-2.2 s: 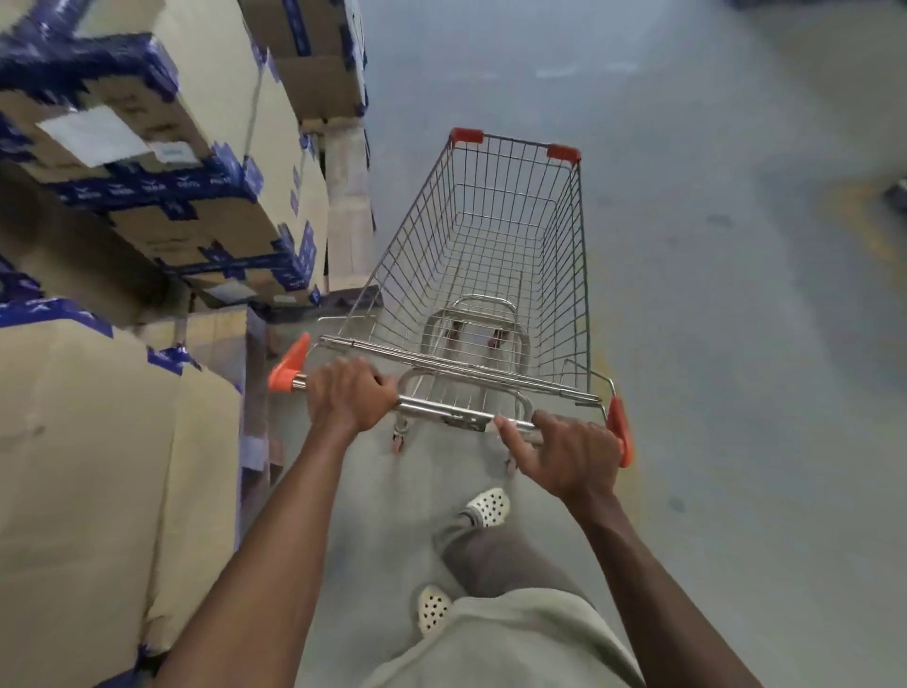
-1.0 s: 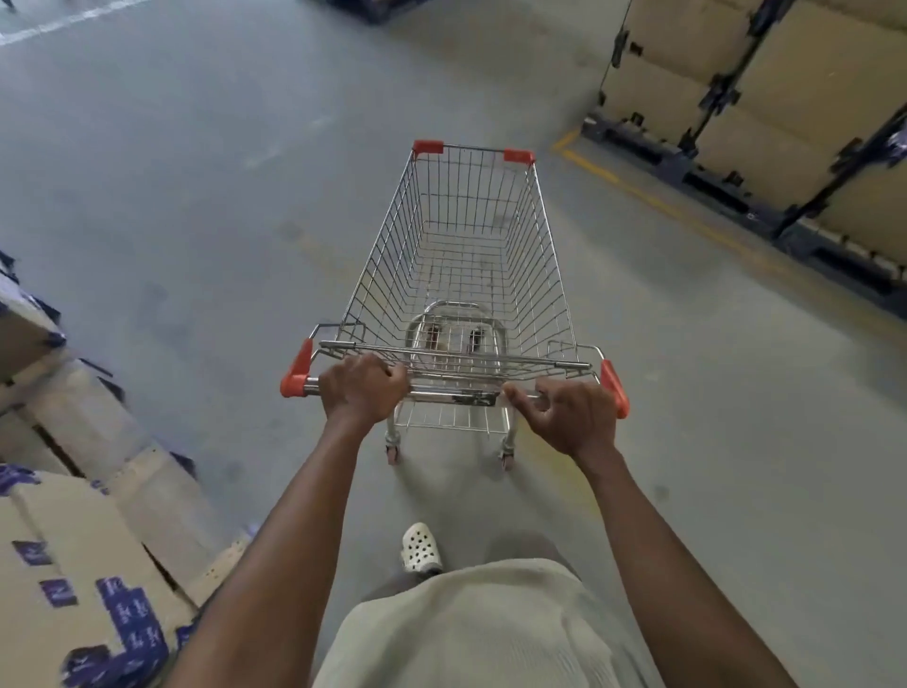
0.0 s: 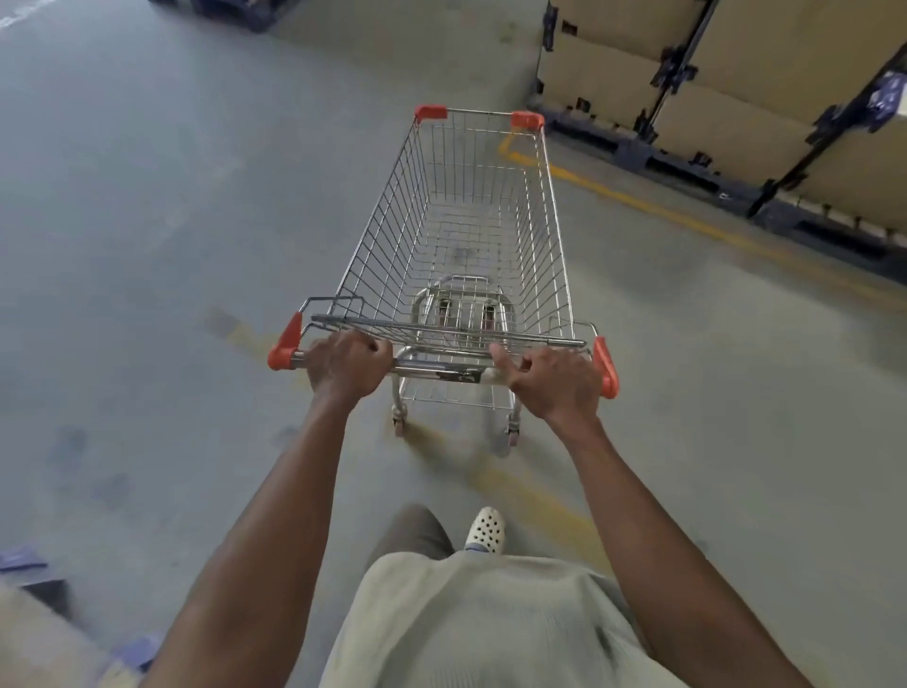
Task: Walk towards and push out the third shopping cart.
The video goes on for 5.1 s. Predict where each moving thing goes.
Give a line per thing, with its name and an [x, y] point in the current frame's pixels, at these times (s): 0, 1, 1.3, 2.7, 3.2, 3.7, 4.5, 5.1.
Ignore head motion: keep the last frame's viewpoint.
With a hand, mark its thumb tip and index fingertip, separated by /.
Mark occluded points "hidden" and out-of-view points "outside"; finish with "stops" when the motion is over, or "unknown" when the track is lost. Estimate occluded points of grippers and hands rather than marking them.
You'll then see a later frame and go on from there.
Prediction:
wire shopping cart with red corners: [465, 258] [458, 17] outside outside outside outside outside outside
left hand: [378, 341]/[369, 362] [404, 68]/[397, 99] [410, 21]/[404, 50] outside outside outside outside outside
right hand: [492, 352]/[529, 389] [463, 84]/[481, 110] [460, 31]/[479, 55] outside outside outside outside outside

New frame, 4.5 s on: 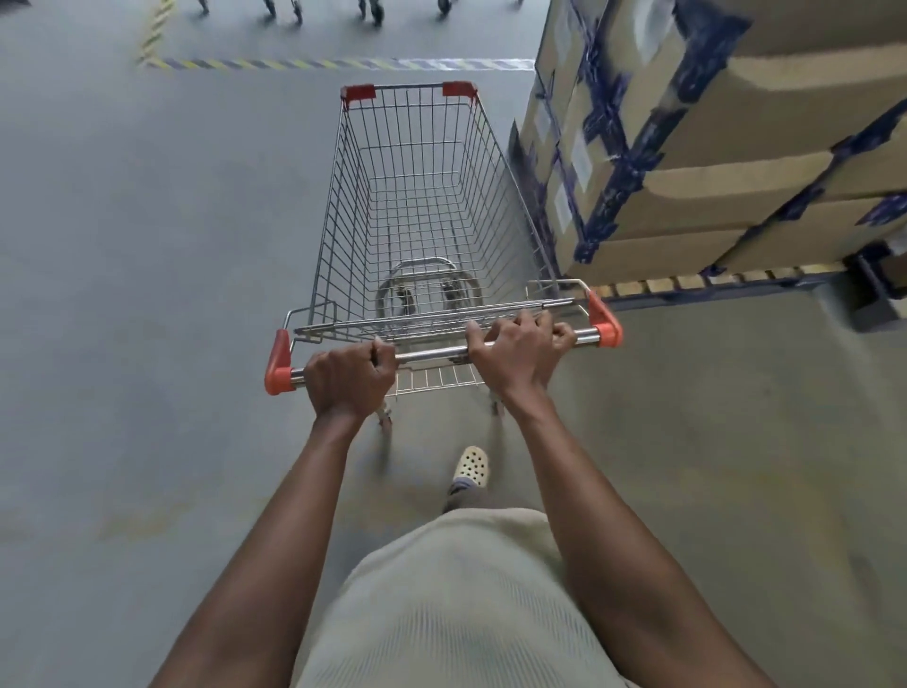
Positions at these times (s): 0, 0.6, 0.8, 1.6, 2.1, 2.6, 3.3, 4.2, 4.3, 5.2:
wire shopping cart with red corners: [422, 238] [342, 70] [309, 24] outside outside outside outside outside outside outside
left hand: [374, 341]/[366, 377] [338, 176]/[338, 211] [308, 126]/[312, 165] outside/[208, 23] outside outside outside outside outside outside
right hand: [475, 320]/[493, 343] [423, 147]/[437, 175] [386, 98]/[403, 126] outside/[298, 7] outside outside outside outside outside outside

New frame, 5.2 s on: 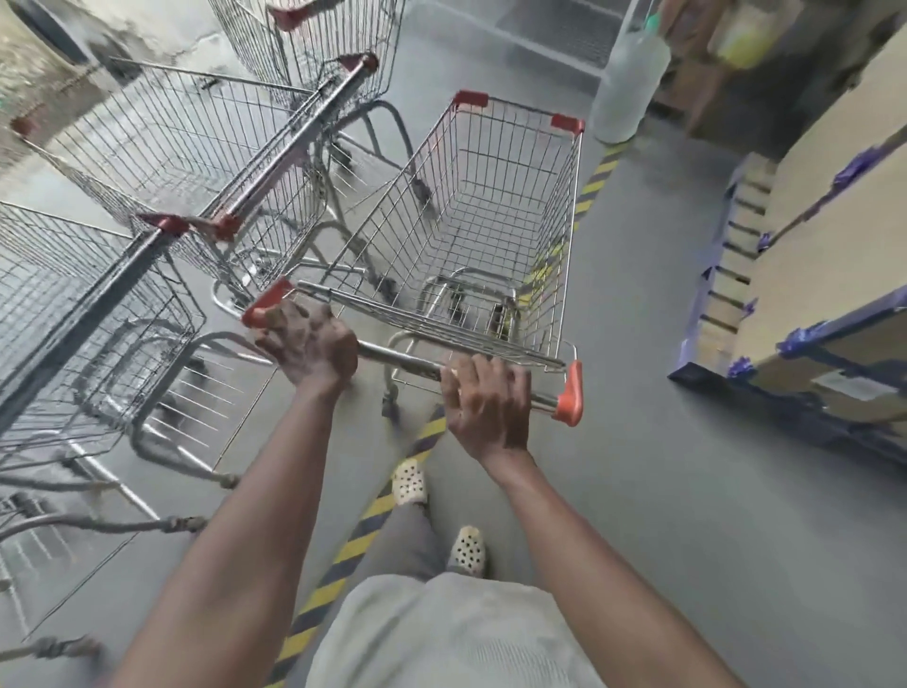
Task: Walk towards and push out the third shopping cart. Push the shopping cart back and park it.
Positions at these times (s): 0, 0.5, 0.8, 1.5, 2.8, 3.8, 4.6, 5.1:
wire shopping cart with red corners: [475, 252] [503, 113] [533, 53] outside outside outside hidden hidden
left hand: [330, 326]/[328, 331] [395, 193]/[388, 211] [432, 139]/[421, 161] [502, 42]/[495, 68] outside [507, 124]/[497, 142] [456, 285]/[456, 292] [279, 485]/[286, 492]
right hand: [455, 367]/[469, 369] [488, 240]/[498, 246] [523, 176]/[526, 186] [591, 64]/[593, 73] outside [494, 97]/[477, 106] [429, 283]/[430, 290] [186, 472]/[209, 475]

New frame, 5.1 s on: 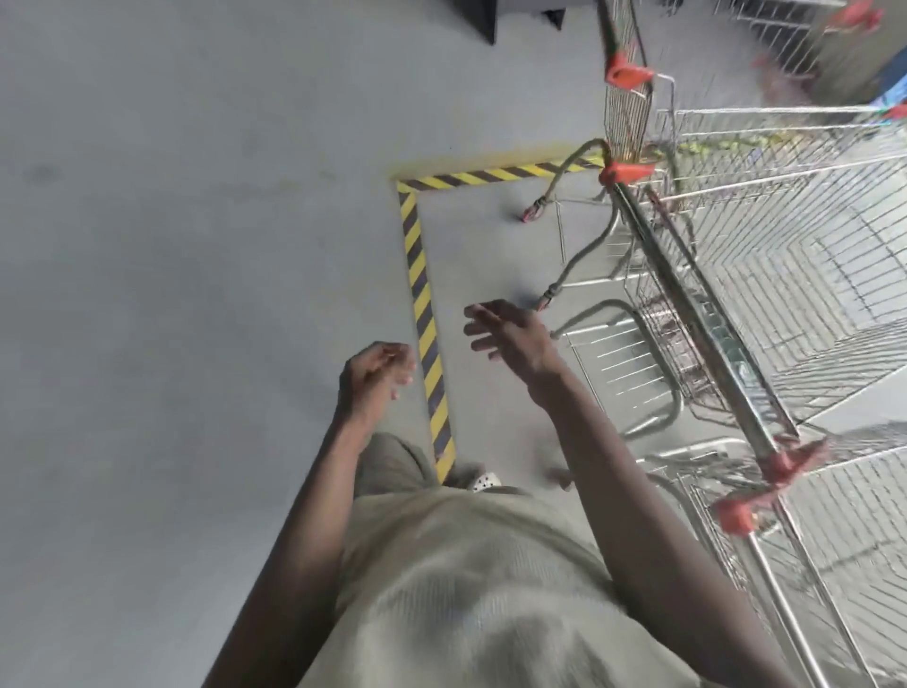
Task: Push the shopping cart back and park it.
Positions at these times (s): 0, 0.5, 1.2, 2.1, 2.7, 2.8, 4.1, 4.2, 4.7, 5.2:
wire shopping cart with red corners: [687, 92] [687, 92] [704, 133] [730, 142] [848, 125] [858, 119] [709, 110] [697, 109] [632, 114] [587, 125]
left hand: [412, 355]/[411, 356] [394, 113]/[397, 120] outside outside outside outside outside outside outside outside
right hand: [476, 308]/[469, 320] [452, 99]/[449, 113] outside outside/[640, 19] outside/[796, 22] outside/[807, 22] outside/[603, 11] outside/[587, 11] [475, 7]/[493, 48] [403, 22]/[424, 58]

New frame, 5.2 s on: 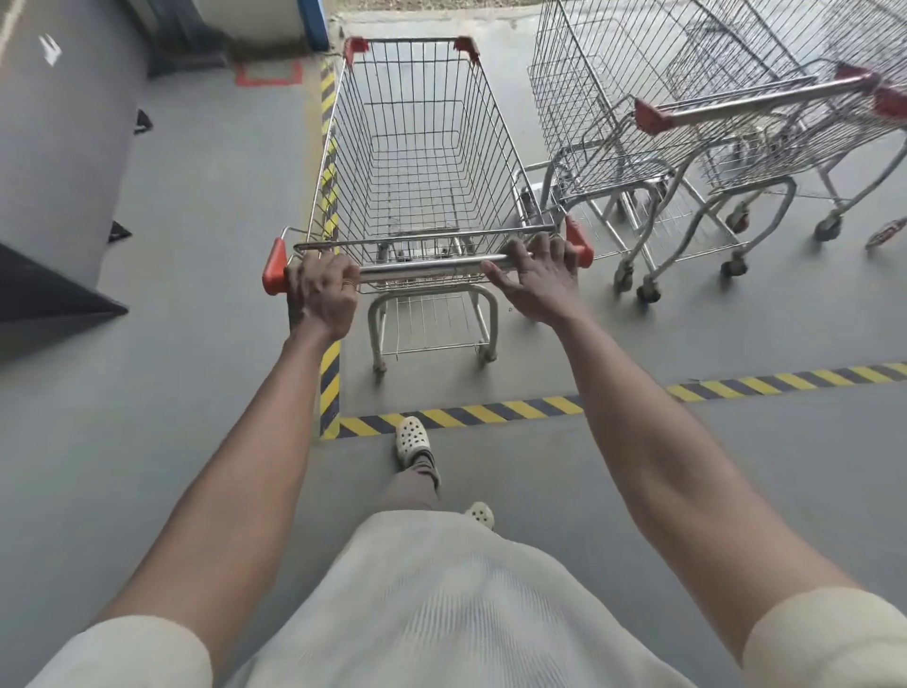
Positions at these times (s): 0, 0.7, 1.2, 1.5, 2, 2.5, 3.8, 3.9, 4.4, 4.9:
wire shopping cart with red corners: [422, 187] [437, 232] [439, 249] [441, 253] [444, 256] [457, 257] [470, 264] [470, 262] [472, 255] [471, 254]
left hand: [348, 271]/[353, 283] [351, 316]/[352, 333] [352, 334]/[354, 349] [352, 337]/[355, 349] [354, 338]/[356, 351] [487, 376]/[478, 342] [397, 358]/[390, 350] [396, 355]/[391, 348] [391, 348]/[387, 340] [392, 346]/[386, 340]
right hand: [488, 268]/[510, 262] [505, 320]/[523, 312] [506, 338]/[526, 330] [506, 343]/[526, 332] [508, 344]/[529, 331] [510, 387]/[547, 349] [613, 341]/[604, 314] [612, 341]/[603, 314] [606, 338]/[601, 311] [606, 337]/[601, 309]

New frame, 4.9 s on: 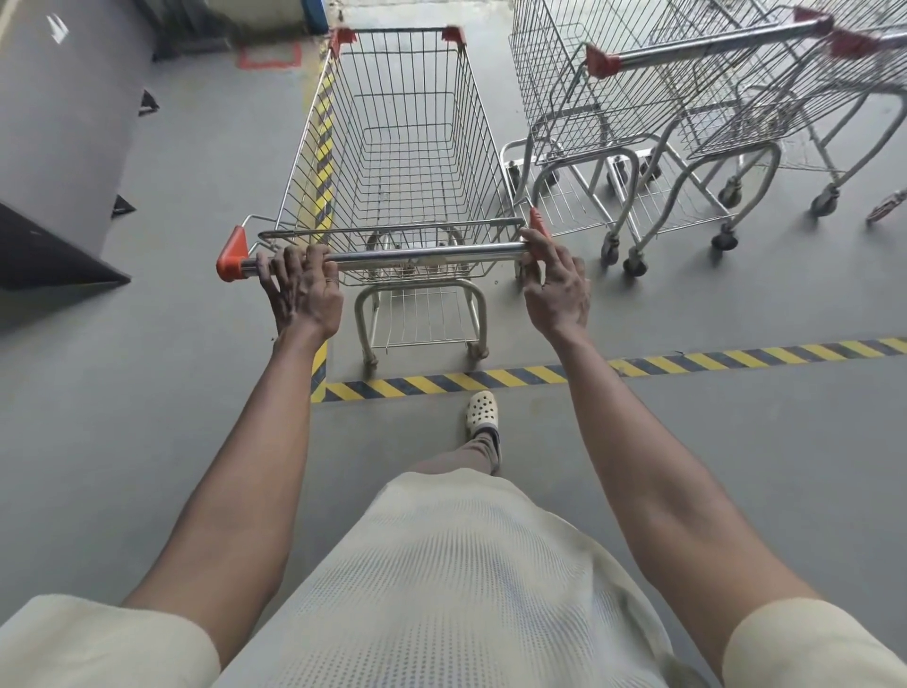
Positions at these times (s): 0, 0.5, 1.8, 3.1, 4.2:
wire shopping cart with red corners: [401, 177] [401, 179] [402, 180] [369, 207] [369, 207]
wire shopping cart with one red front corner: [612, 85] [612, 85] [612, 85] [612, 85] [610, 21]
left hand: [324, 262]/[324, 261] [380, 262]/[372, 253] [389, 255]/[381, 256] [625, 124]/[601, 122] [663, 14]/[640, 36]
right hand: [530, 257]/[525, 231] [550, 262]/[555, 241] [560, 244]/[556, 233] [681, 125]/[649, 138] outside/[742, 26]

